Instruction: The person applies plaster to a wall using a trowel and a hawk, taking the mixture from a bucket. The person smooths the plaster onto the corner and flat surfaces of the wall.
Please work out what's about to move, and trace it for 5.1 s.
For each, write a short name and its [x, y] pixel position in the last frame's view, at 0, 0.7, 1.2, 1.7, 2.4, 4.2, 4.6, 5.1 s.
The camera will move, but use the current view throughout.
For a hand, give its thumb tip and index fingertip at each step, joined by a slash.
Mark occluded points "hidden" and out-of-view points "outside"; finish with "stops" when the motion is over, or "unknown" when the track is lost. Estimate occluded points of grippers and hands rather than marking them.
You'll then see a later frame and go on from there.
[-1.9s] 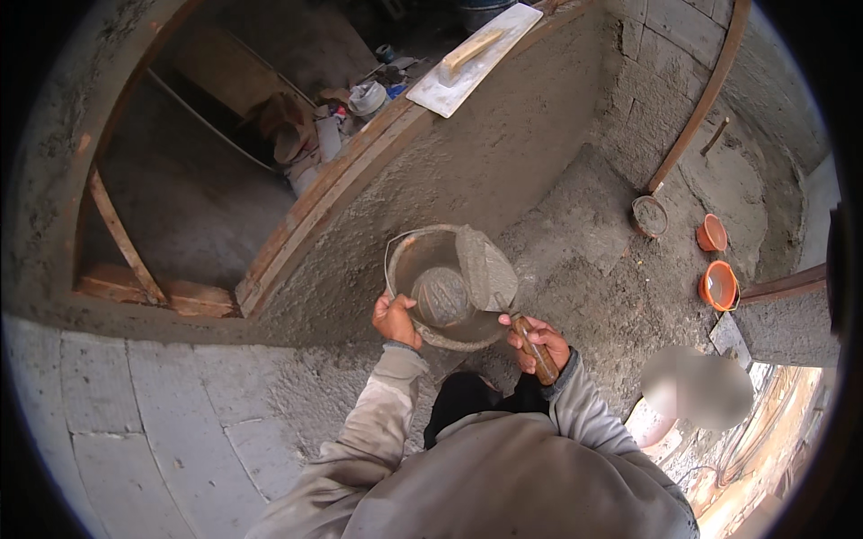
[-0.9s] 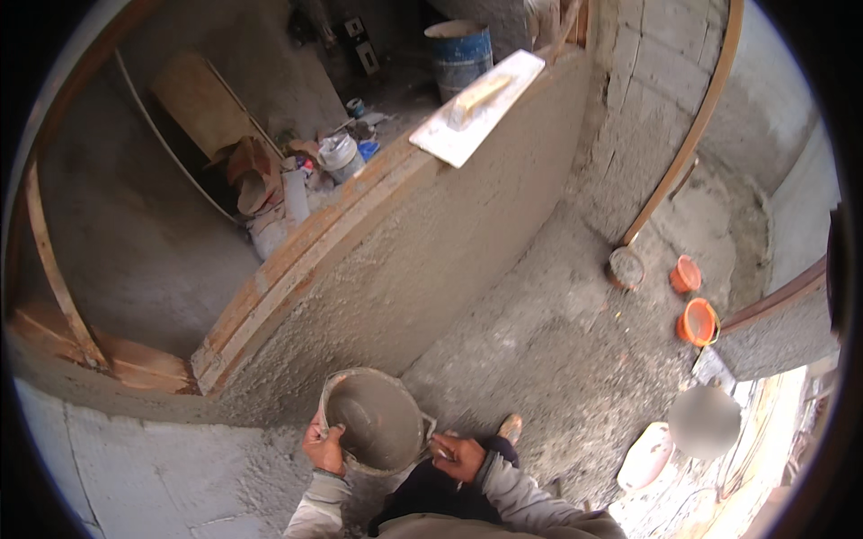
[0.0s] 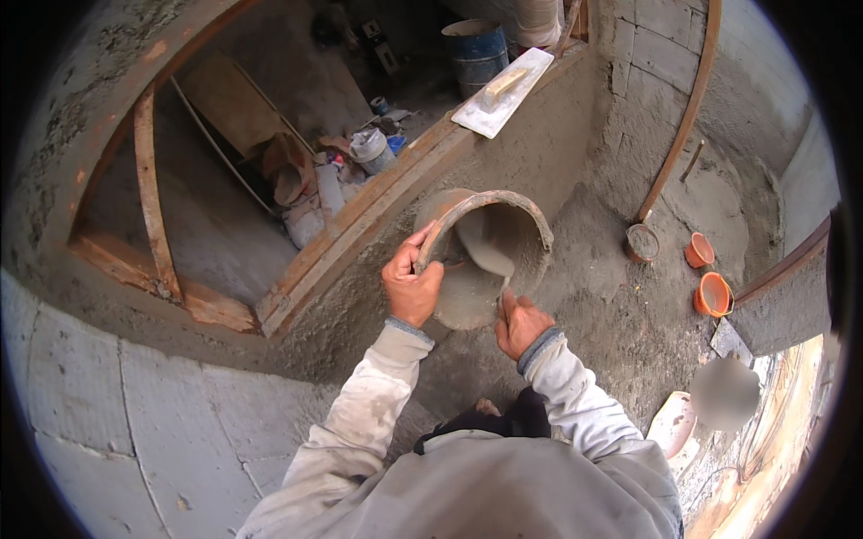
mortar-coated orange bucket: [481, 256] [487, 240] [426, 313] [370, 385] [470, 325] [665, 267] stops
pointed trowel with wooden handle: [499, 274] [496, 290] [479, 313] [491, 262] [641, 415] [624, 185] [519, 327] [469, 427]
long white plastering float: [503, 92] [503, 92] [503, 92] [503, 92] [503, 92] [503, 92] [495, 98] [551, 97]
left hand: [436, 260]/[427, 267] [438, 268]/[426, 273] [395, 313]/[390, 312] [349, 375]/[343, 375] [471, 311]/[465, 314] [631, 193]/[631, 211] [540, 313]/[545, 319] [491, 416]/[495, 421]
right hand: [504, 327]/[508, 301] [518, 309]/[499, 310] [511, 338]/[483, 326] [478, 305]/[492, 293] [618, 410]/[617, 412] [636, 211]/[632, 202] [493, 78]/[495, 82] [555, 136]/[561, 120]

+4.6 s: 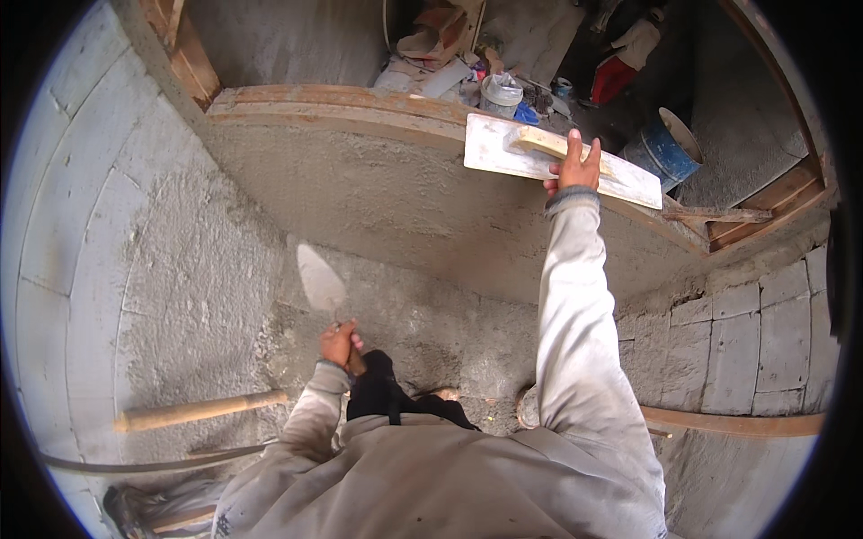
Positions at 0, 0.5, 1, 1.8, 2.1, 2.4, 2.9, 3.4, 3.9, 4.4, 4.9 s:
pointed trowel with wooden handle: [330, 305] [245, 308] [285, 238] [279, 229] [270, 223] [252, 236] [257, 237] [256, 253] [269, 252] stops
long white plastering float: [562, 158] [602, 224] [525, 152] [489, 152] [463, 171] [453, 133] [457, 144] [519, 227] [414, 175] [453, 241] [392, 201]
left hand: [354, 320]/[353, 328] [262, 322]/[259, 327] [297, 256]/[293, 260] [291, 237]/[291, 240] [281, 230]/[283, 234] [264, 242]/[264, 245] [271, 246]/[270, 247] [266, 263]/[264, 263] [277, 259]/[278, 261] stops
right hand: [572, 137]/[582, 149] [548, 249]/[577, 249] [502, 165]/[526, 177] [469, 146]/[506, 159] [452, 204]/[477, 208] [437, 135]/[472, 133] [441, 137]/[470, 134] [491, 241]/[507, 242] [389, 136]/[419, 135] [427, 253]/[441, 255] [373, 166]/[385, 168]

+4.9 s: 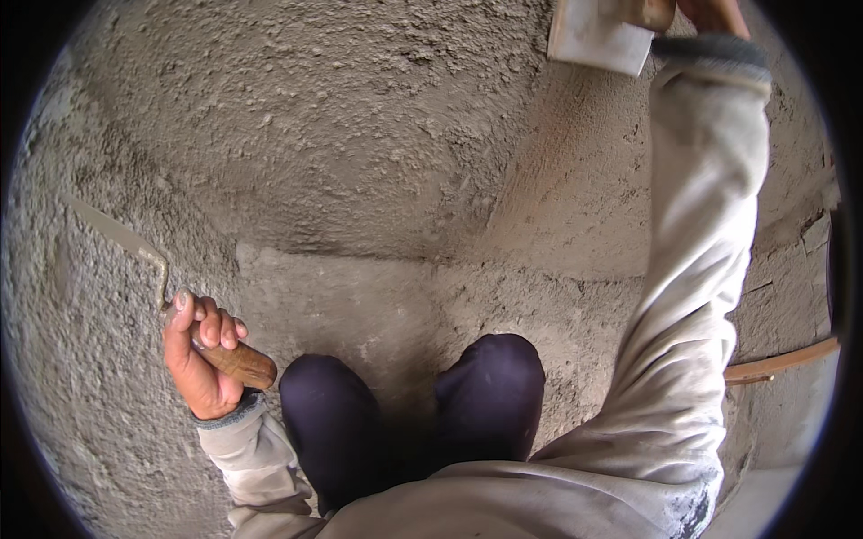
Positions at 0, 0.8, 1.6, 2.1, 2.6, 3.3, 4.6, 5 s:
pointed trowel with wooden handle: [160, 274] [143, 309] [149, 315] [104, 248] [52, 334] [25, 259] hidden hidden
long white plastering float: [603, 27] [571, 183] [515, 164] outside [499, 79] [491, 129] hidden hidden
left hand: [178, 298]/[194, 314] [140, 322]/[154, 338] [155, 328]/[171, 344] [125, 272]/[148, 294] [72, 349]/[98, 367] unknown

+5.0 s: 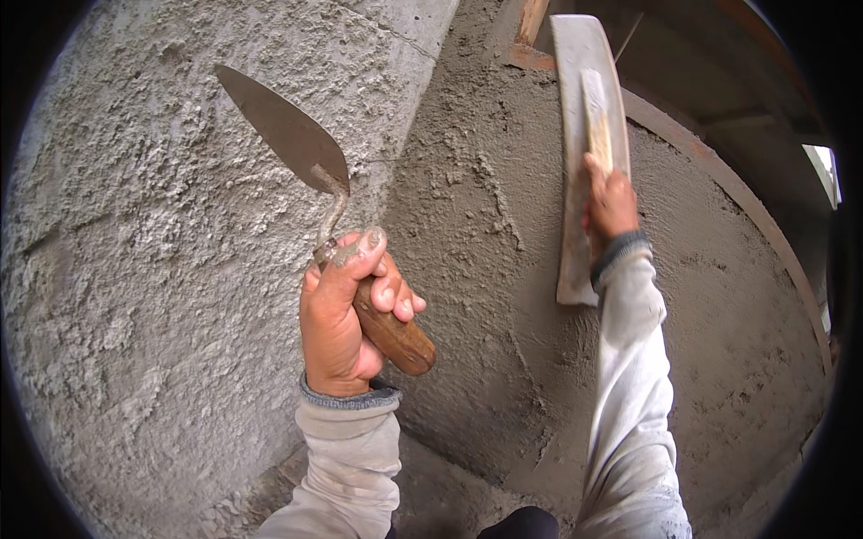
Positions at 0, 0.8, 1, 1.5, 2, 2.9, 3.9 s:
pointed trowel with wooden handle: [333, 205] [305, 194] [284, 223] [150, 225] [156, 265] [67, 383] [118, 420]
long white plastering float: [593, 151] [522, 41] [470, 65] [406, 260] [417, 199] [476, 209] [474, 259]
left hand: [365, 235]/[373, 267] [357, 272]/[352, 288] [326, 282]/[320, 299] [178, 250]/[199, 281] [177, 280]/[187, 303] [97, 428]/[117, 427] [143, 464]/[166, 484]
right hand: [585, 163]/[589, 195] [534, 1]/[530, 20] [471, 22]/[470, 39] [380, 288]/[388, 295] [406, 174]/[409, 193] [450, 220]/[437, 230] [435, 295]/[428, 300]

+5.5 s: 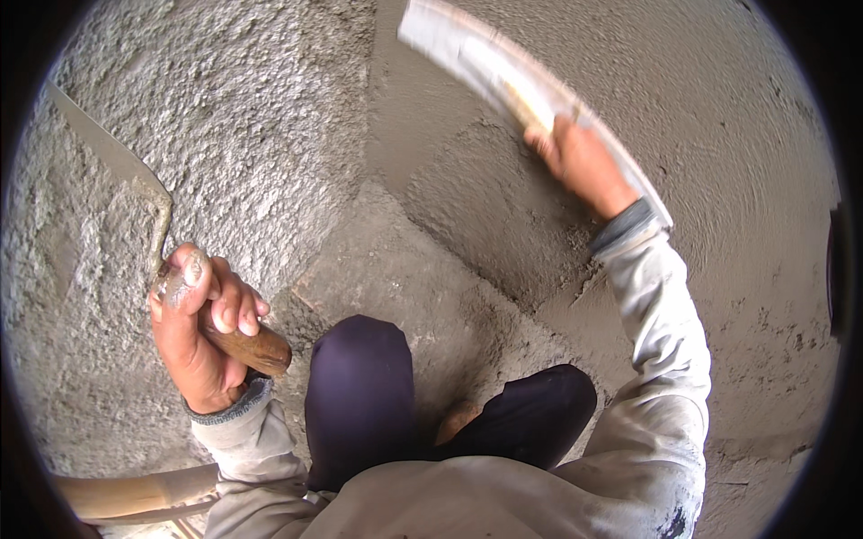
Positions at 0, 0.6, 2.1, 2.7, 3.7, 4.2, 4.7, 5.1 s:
pointed trowel with wooden handle: [162, 222] [114, 246] [195, 236] [194, 254] [199, 244] [216, 256] [151, 297] [188, 269]
long white plastering float: [539, 101] [753, 129] [799, 260] [692, 119] [654, 119] [485, 142] [532, 240] [596, 163]
left hand: [191, 263]/[199, 271] [146, 283]/[149, 280] [237, 292]/[234, 287] [225, 284]/[229, 271] [222, 273]/[232, 273] [237, 283]/[247, 298] [175, 320]/[185, 330] [202, 288]/[212, 306]
right hand: [533, 134]/[561, 140] [753, 194]/[741, 195] [793, 278]/[778, 265] [685, 143]/[669, 146] [648, 136]/[647, 154] [468, 167]/[490, 169] [528, 262]/[546, 261] [577, 184]/[588, 186]

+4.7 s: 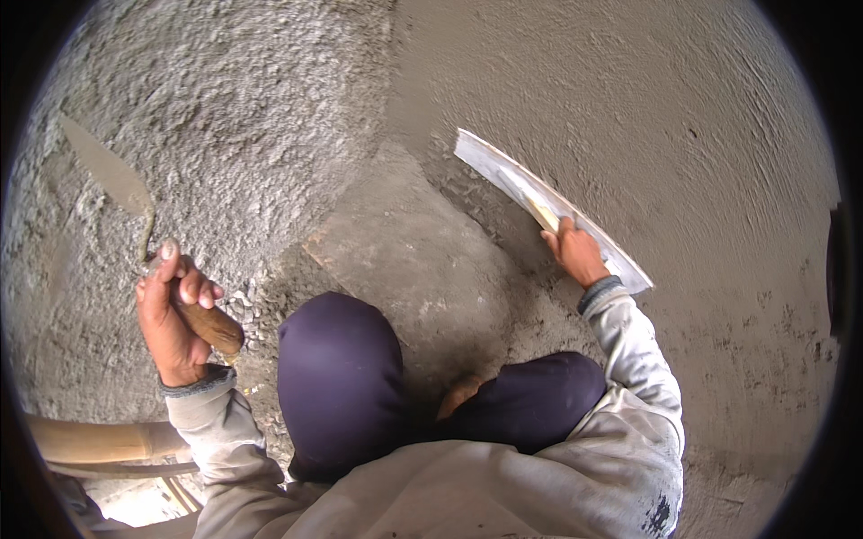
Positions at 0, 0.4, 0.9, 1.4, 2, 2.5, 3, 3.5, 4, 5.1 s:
pointed trowel with wooden handle: [146, 226] [186, 203] [186, 181] [208, 182] [154, 216] [207, 204] [171, 198] [215, 151] [154, 205] [145, 225]
long white plastering float: [553, 212] [621, 129] [553, 255] [577, 127] [497, 225] [569, 178] [507, 253] [597, 352] [486, 228] [488, 215]
left hand: [166, 251]/[175, 263] [199, 223]/[207, 243] [197, 207]/[205, 228] [220, 210]/[227, 228] [164, 241]/[171, 266] [212, 229]/[216, 251] [174, 222]/[181, 257] [214, 183]/[216, 218] [166, 245]/[172, 257] [154, 257]/[163, 281]
right hand: [547, 234]/[566, 235] [601, 147]/[612, 154] [550, 277]/[567, 277] [557, 156]/[574, 159] [486, 237]/[500, 237] [564, 217]/[579, 210] [500, 267]/[516, 269] [597, 366]/[610, 362] [475, 242]/[492, 244] [475, 224]/[493, 225]

